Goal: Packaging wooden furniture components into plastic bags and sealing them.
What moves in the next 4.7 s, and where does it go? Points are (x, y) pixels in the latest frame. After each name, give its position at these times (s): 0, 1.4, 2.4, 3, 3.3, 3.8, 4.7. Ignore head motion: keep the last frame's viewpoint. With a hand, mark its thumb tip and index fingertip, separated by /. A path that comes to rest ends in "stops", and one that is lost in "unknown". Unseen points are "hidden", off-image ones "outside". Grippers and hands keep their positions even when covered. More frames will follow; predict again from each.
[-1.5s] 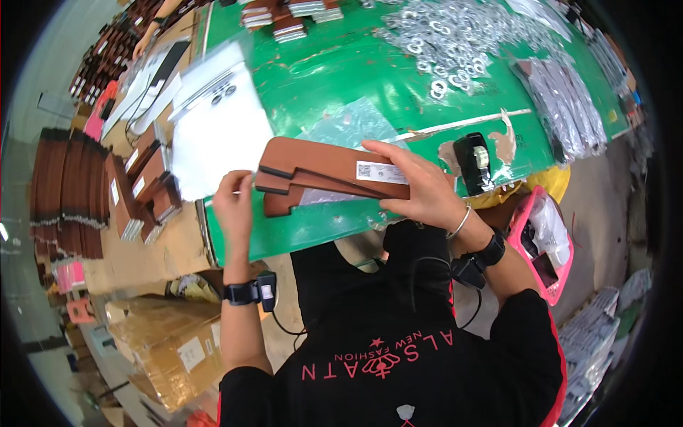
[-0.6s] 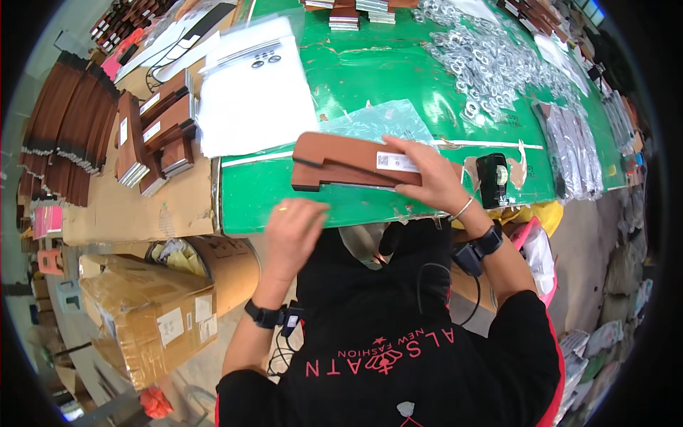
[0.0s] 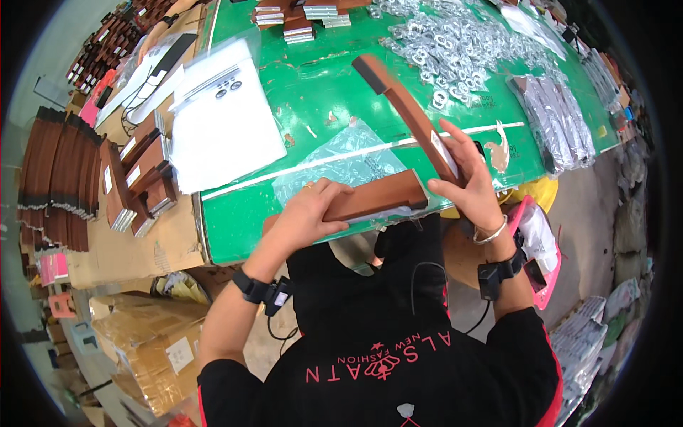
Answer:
brown wooden piece with label: (414, 117) (370, 115) (379, 107) (324, 169) (329, 190) (328, 198) (334, 165)
plain brown wooden piece: (352, 203) (350, 203) (350, 203) (317, 213) (304, 219) (310, 221) (299, 199)
small translucent plastic sheet: (341, 165) (355, 194) (358, 157) (333, 202) (329, 210) (334, 217) (354, 192)
left hand: (342, 228)/(349, 193) (356, 225)/(360, 219) (337, 157)/(325, 141) (349, 233)/(362, 211) (352, 244)/(361, 221) (312, 241)/(319, 224) (211, 130)/(212, 138)
right hand: (429, 190)/(442, 125) (404, 173)/(403, 109) (395, 160)/(398, 105) (367, 199)/(339, 150) (366, 216)/(337, 175) (367, 212)/(331, 185) (338, 177)/(321, 142)

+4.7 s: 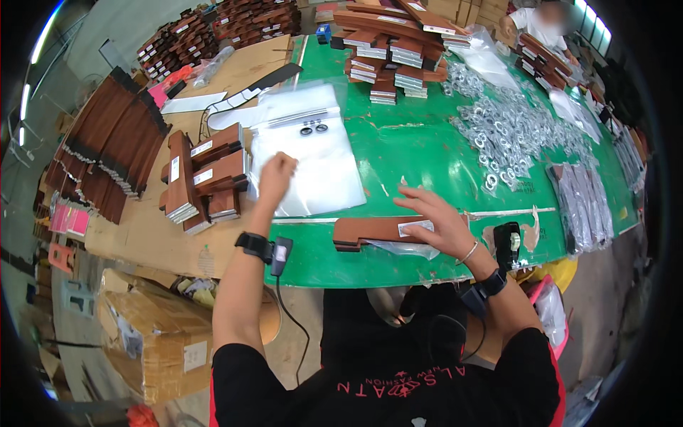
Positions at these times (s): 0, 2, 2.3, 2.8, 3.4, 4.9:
clear printed plastic bag: (309, 165) (312, 164) (329, 160) (314, 193) (329, 225) (379, 303)
left hand: (294, 160)/(291, 167) (233, 166)/(218, 149) (287, 212)/(281, 190) (285, 262)/(285, 266) (292, 259)/(285, 265) (378, 283)/(410, 249)
right hand: (405, 233)/(399, 201) (292, 231)/(291, 228) (285, 207)/(272, 206) (290, 242)/(281, 248) (360, 249)/(360, 252) (428, 223)/(434, 221)

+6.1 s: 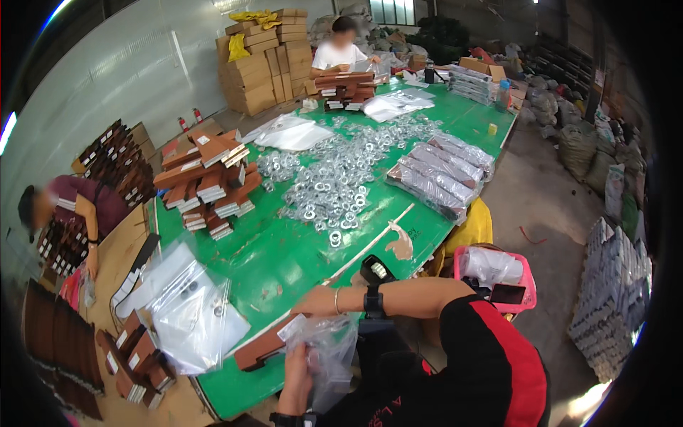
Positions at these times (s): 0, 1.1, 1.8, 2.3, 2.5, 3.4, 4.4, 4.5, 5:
brown wooden piece with label: (273, 341) (290, 313) (296, 351) (273, 333) (272, 324) (271, 317) (276, 290) (277, 289) (267, 292)
plain brown wooden piece: hidden (290, 322) (294, 361) (271, 341) hidden hidden hidden hidden hidden
small translucent plastic sheet: hidden (280, 309) (300, 376) (284, 357) (292, 375) hidden hidden hidden hidden
clear printed plastic bag: (326, 352) (98, 383) (193, 332) (208, 318) (250, 317) (276, 322) (281, 308) (285, 306) (288, 306)
left hand: (301, 342)/(309, 342) (62, 388)/(53, 373) (240, 343)/(223, 321) (253, 356)/(239, 334) (267, 360)/(253, 333) (310, 381)/(296, 359) (353, 361)/(329, 329) (353, 360)/(330, 326) (237, 333)/(225, 296)
right hand: (309, 321)/(295, 314) (323, 313)/(295, 291) (303, 355)/(299, 364) (284, 334)/(276, 347) (278, 333)/(268, 338) (270, 327)/(271, 312) (326, 317)/(314, 283) (328, 310)/(315, 278) (354, 364)/(336, 333)

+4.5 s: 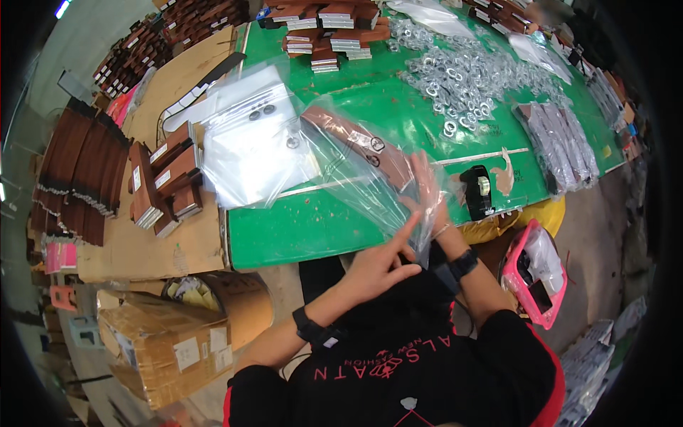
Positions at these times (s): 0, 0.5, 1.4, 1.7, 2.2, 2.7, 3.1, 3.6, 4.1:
brown wooden piece with label: (364, 149) (358, 146) (376, 128) (311, 141) (308, 178) (312, 187) stops
plain brown wooden piece: hidden hidden (377, 137) (311, 149) hidden hidden hidden hidden hidden
clear printed plastic bag: (368, 171) (375, 172) (402, 118) (328, 127) (337, 187) (351, 232) (365, 258) (367, 277) (375, 285)
black strip with white labels: (201, 88) (201, 88) (201, 88) (201, 88) (201, 88) (201, 88) (205, 95) (178, 77) (148, 72)
left hand: (410, 266)/(408, 216) (293, 179)/(302, 134) (285, 106)/(284, 106) (215, 122)/(223, 126) (241, 216)/(248, 201) (157, 125)/(147, 126) (170, 144)/(160, 148) (131, 88)/(129, 93) (103, 90)/(102, 89)
right hand: (404, 197)/(413, 157) (408, 270)/(410, 226) (529, 68)/(515, 72) (459, 55)/(450, 65) (446, 177)/(444, 176) (434, 207)/(432, 189) (436, 233)/(437, 226) (439, 241)/(439, 230) (443, 253)/(447, 236)

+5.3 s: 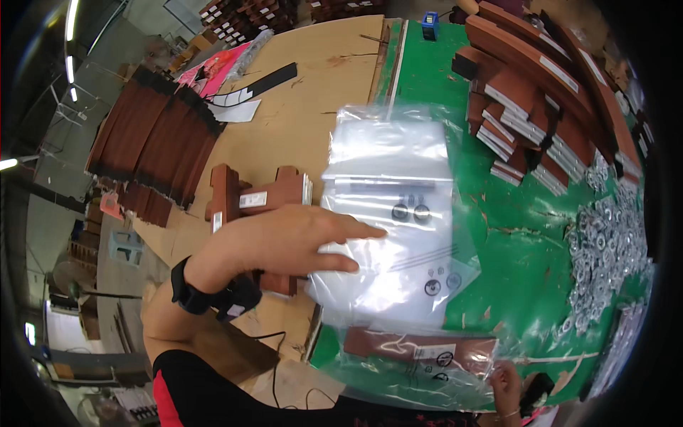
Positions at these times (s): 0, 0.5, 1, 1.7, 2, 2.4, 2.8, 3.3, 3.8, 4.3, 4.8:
brown wooden piece with label: (422, 349) (422, 349) (422, 349) (422, 342) (417, 347) (416, 346) (416, 321) (416, 316) (415, 323) (419, 323) (419, 317)
clear printed plastic bag: (422, 365) (429, 370) (438, 373) (439, 364) (429, 362) (423, 363) (423, 348) (427, 351) (442, 353) (442, 360) (439, 359)
small metal washer: hidden hidden hidden hidden hidden hidden hidden hidden (566, 323) (565, 331) (506, 364)
left hand: (353, 266)/(382, 233) (350, 375)/(367, 349) (380, 382)/(398, 373) (409, 377)/(430, 371) (401, 380)/(428, 368) (404, 382)/(434, 371) (445, 375)/(465, 365) (448, 373)/(468, 365) (442, 372)/(460, 366) (445, 378)/(463, 371) (444, 386)/(466, 381)
right hand: (491, 377)/(496, 367) (501, 392)/(510, 382) outside (527, 377)/(527, 371) (539, 335)/(525, 338) (536, 332)/(530, 321) (492, 346)/(489, 332) (483, 345)/(480, 336) (555, 313)/(565, 301) (561, 324)/(569, 314) (504, 360)/(504, 355)

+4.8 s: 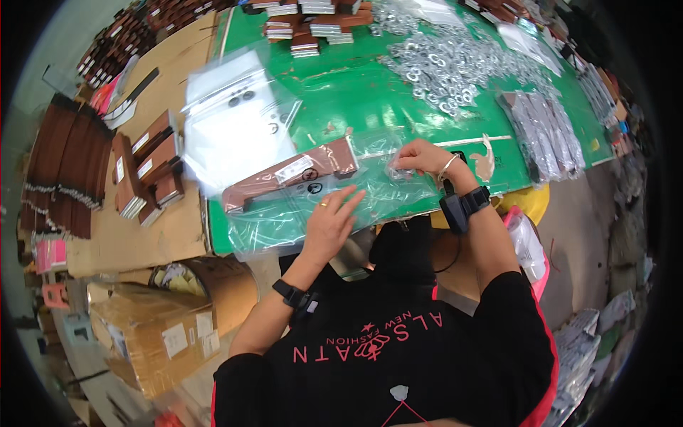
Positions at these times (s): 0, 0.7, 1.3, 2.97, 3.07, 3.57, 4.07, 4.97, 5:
small metal washer: (397, 169) (382, 170) (368, 169) (295, 200) stops
left hand: (352, 217)/(362, 192) (386, 192)/(384, 174) (399, 184)/(395, 184) (338, 208)/(359, 188) (338, 208)/(361, 190) (340, 207)/(360, 185) (341, 211)/(359, 189) (359, 178)/(365, 154) (360, 179)/(366, 155)
right hand: (394, 168)/(395, 170) (380, 184)/(371, 184) (373, 182)/(363, 180) (422, 167)/(421, 167) (420, 154)/(417, 157) (391, 128)/(400, 106) (382, 132)/(387, 127) (392, 123)/(396, 126) (392, 122)/(396, 125)

